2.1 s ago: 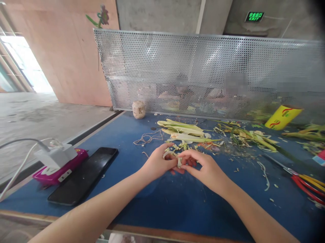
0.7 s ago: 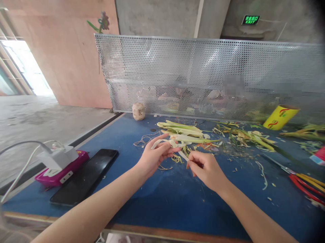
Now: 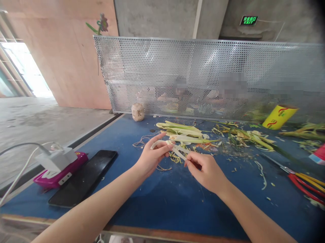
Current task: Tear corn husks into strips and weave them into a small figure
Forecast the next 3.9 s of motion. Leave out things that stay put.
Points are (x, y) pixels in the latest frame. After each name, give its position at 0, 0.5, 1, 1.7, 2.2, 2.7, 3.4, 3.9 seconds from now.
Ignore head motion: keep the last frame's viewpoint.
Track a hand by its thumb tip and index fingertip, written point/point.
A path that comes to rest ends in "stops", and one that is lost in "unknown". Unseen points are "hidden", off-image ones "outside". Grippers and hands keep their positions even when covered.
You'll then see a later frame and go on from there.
woven bunch of pale corn husk strips: (174, 148) (171, 149) (179, 154) (182, 151) (181, 155) (181, 153) (177, 158) (177, 161)
left hand: (173, 145)/(168, 133) (171, 141)/(164, 131) (180, 152)/(173, 135) (177, 151)/(171, 133) (180, 156)/(174, 136) (172, 147)/(174, 135) (176, 146)/(166, 131) (181, 152)/(168, 131)
right hand: (188, 163)/(188, 170) (187, 157)/(185, 160) (185, 158)/(183, 157) (191, 150)/(190, 154) (184, 160)/(183, 165) (183, 155)/(186, 161) (180, 162)/(183, 166) (179, 159)/(181, 167)

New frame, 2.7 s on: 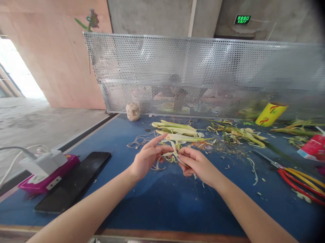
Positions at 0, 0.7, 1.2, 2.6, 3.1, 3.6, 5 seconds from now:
woven bunch of pale corn husk strips: (175, 153) (171, 159) (171, 161) (169, 156) (172, 158) (174, 158) (175, 157)
left hand: (165, 148)/(168, 135) (169, 146)/(160, 131) (174, 152)/(162, 131) (168, 145)/(146, 125) (168, 146)/(150, 127) (177, 158)/(161, 131) (174, 156)/(154, 127)
right hand: (177, 155)/(180, 160) (173, 162)/(177, 166) (173, 159)/(175, 167) (180, 149)/(179, 157) (180, 150)/(180, 156) (181, 153)/(179, 157) (175, 159)/(175, 157)

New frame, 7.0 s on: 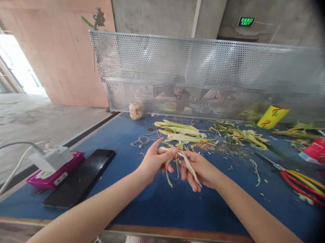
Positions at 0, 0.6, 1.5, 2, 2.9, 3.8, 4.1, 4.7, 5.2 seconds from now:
left hand: (178, 149)/(164, 138) (181, 152)/(164, 134) (177, 151)/(168, 144) (180, 155)/(165, 139) (178, 153)/(165, 136) (182, 163)/(166, 139) (178, 152)/(164, 138) (181, 156)/(169, 141) (179, 152)/(166, 133)
right hand: (180, 160)/(172, 154) (177, 161)/(183, 166) (189, 147)/(186, 153) (187, 154)/(182, 148) (192, 168)/(182, 164) (191, 153)/(181, 144) (179, 170)/(171, 169) (176, 171)/(172, 169) (185, 149)/(184, 151)

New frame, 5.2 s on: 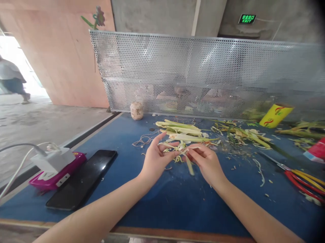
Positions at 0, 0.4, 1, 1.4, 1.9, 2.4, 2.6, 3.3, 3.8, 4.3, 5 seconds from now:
woven bunch of pale corn husk strips: (183, 152) (183, 155) (181, 158) (182, 156) (183, 158) (182, 158) (183, 158) (182, 163) (180, 163) (182, 161) (182, 162)
left hand: (182, 152)/(169, 133) (183, 157)/(171, 135) (180, 157)/(171, 139) (182, 159)/(172, 137) (184, 162)/(163, 131) (185, 165)/(165, 133) (186, 166)/(166, 134) (185, 170)/(168, 139) (185, 171)/(169, 140) (182, 158)/(170, 137) (182, 157)/(169, 138)
right hand: (188, 150)/(187, 151) (184, 152)/(185, 151) (185, 161)/(181, 160) (184, 158)/(185, 159) (185, 158)/(183, 154) (185, 160)/(187, 164) (184, 161)/(186, 164) (184, 165)/(183, 167) (183, 162)/(183, 162) (182, 160)/(183, 160) (187, 157)/(187, 162)

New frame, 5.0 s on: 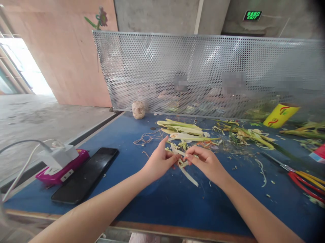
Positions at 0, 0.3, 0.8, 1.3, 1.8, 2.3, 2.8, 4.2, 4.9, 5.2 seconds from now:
woven bunch of pale corn husk strips: (181, 161) (181, 161) (182, 161) (179, 155) (180, 153) (177, 152) (179, 154) (173, 152) (181, 158) (181, 155)
left hand: (181, 156)/(169, 137) (180, 153)/(169, 138) (183, 157)/(173, 139) (181, 152)/(176, 143) (181, 151)/(176, 143) (174, 146)/(172, 143) (178, 147)/(172, 140) (180, 150)/(165, 132) (180, 151)/(168, 131) (181, 154)/(168, 129)
right hand: (186, 156)/(186, 161) (190, 158)/(193, 164) (187, 162)/(188, 166) (182, 166)/(178, 164) (184, 166)/(175, 167) (180, 184)/(172, 184) (190, 149)/(186, 152) (188, 152)/(191, 159) (180, 158)/(175, 155) (181, 156)/(181, 161)

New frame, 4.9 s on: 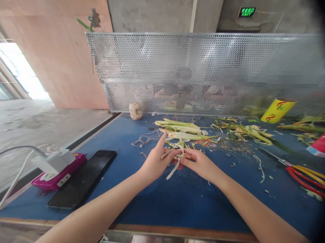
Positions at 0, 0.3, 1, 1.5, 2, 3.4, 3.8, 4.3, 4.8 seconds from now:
woven bunch of pale corn husk strips: (179, 157) (179, 155) (182, 152) (185, 149) (186, 150) (181, 155) (178, 155) stops
left hand: (178, 151)/(165, 131) (178, 154)/(165, 129) (178, 154)/(171, 133) (181, 156)/(164, 131) (185, 162)/(166, 135) (186, 159)/(166, 133) (183, 157)/(162, 130) (180, 153)/(158, 130) (179, 148)/(156, 133)
right hand: (178, 158)/(173, 155) (178, 156)/(179, 161) (181, 151)/(181, 155) (186, 148)/(185, 149) (185, 149)/(186, 151) (182, 152)/(181, 155) (182, 153)/(178, 150) (184, 159)/(180, 146) (180, 157)/(174, 153)

